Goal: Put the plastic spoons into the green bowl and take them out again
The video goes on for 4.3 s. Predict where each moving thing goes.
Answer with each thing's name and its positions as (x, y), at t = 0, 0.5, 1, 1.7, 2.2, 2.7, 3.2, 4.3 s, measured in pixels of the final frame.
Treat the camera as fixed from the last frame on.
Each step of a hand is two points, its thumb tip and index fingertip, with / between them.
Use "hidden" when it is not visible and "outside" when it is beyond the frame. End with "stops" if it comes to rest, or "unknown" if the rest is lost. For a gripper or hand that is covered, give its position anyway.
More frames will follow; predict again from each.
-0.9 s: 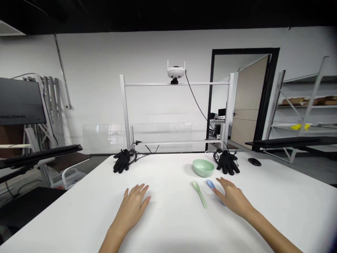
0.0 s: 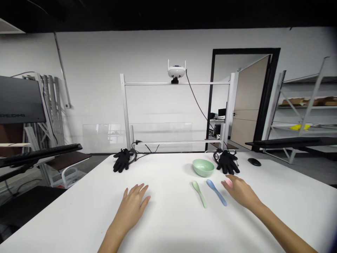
pink plastic spoon: (230, 183) (230, 183) (233, 188) (234, 189) (234, 189) (227, 174) (207, 166) (208, 170)
right hand: (224, 181)/(225, 178) (230, 179)/(235, 185) (230, 184)/(240, 195) (238, 192)/(241, 197) (238, 192)/(241, 197) (229, 176)/(232, 183) (204, 163)/(212, 169) (209, 165)/(214, 170)

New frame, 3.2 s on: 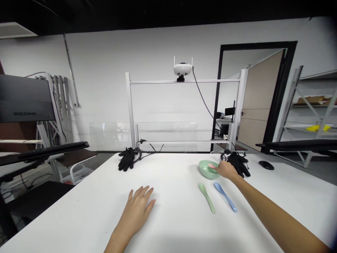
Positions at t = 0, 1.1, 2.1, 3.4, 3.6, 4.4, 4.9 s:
pink plastic spoon: (215, 168) (215, 172) (215, 172) (212, 170) (217, 166) (232, 192) (231, 193)
right hand: (211, 165)/(219, 171) (216, 167)/(221, 172) (232, 192)/(234, 188) (210, 166)/(219, 167) (217, 166)/(223, 170) (236, 195)/(239, 203) (234, 197)/(238, 204)

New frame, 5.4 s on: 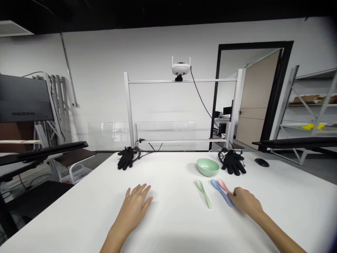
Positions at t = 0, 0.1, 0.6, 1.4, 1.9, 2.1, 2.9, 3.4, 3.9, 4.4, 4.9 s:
blue plastic spoon: (222, 191) (222, 191) (219, 189) (242, 185) (245, 188) (245, 189) (245, 189) (245, 189) stops
right hand: (230, 193)/(235, 200) (230, 191)/(235, 199) (223, 192)/(221, 187) (245, 186)/(247, 190) (250, 192)/(251, 195) (249, 193)/(251, 196) (249, 193)/(252, 196) (248, 192)/(252, 196) (228, 183)/(231, 182) (221, 191)/(219, 185) (223, 190)/(222, 187)

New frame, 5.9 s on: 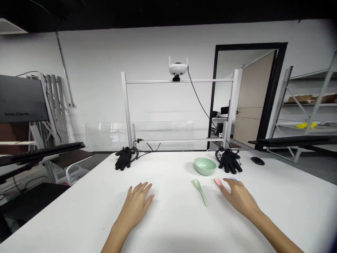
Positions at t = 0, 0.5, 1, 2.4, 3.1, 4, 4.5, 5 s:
pink plastic spoon: (220, 185) (224, 187) (221, 173) (208, 168) stops
right hand: (220, 184)/(222, 183) (228, 191)/(231, 198) (225, 177)/(228, 183) (207, 167)/(213, 167) (218, 177)/(221, 175) (219, 184)/(221, 181) (209, 165)/(214, 166) (206, 168)/(212, 165)

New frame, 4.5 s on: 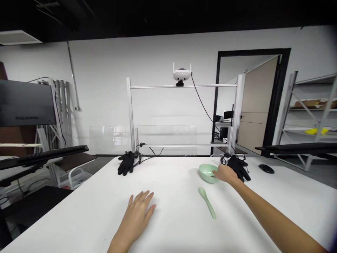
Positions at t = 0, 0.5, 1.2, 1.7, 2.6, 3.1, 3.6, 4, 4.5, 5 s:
pink plastic spoon: (214, 175) (213, 175) (216, 189) (217, 199) (216, 201) (219, 204) stops
green plastic spoon: (207, 202) (207, 202) (207, 202) (207, 202) (207, 202) (207, 202) (206, 198) (205, 197) (226, 196) (228, 198)
right hand: (215, 172)/(219, 173) (211, 175)/(217, 172) (221, 193)/(225, 201) (220, 202)/(223, 210) (218, 204)/(221, 212) (218, 202)/(222, 212) (209, 201)/(209, 197) (211, 202)/(212, 203) (231, 199)/(233, 204) (233, 201)/(235, 206)

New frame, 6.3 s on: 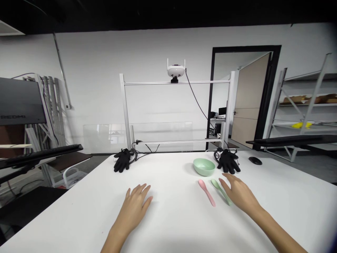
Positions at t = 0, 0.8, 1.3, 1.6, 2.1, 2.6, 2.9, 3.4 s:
right hand: (222, 179)/(222, 175) (223, 186)/(224, 179) (222, 187)/(223, 180) (221, 187)/(223, 180) (221, 187)/(222, 180) (211, 182)/(213, 184) (207, 190)/(213, 197) (212, 192)/(213, 198)

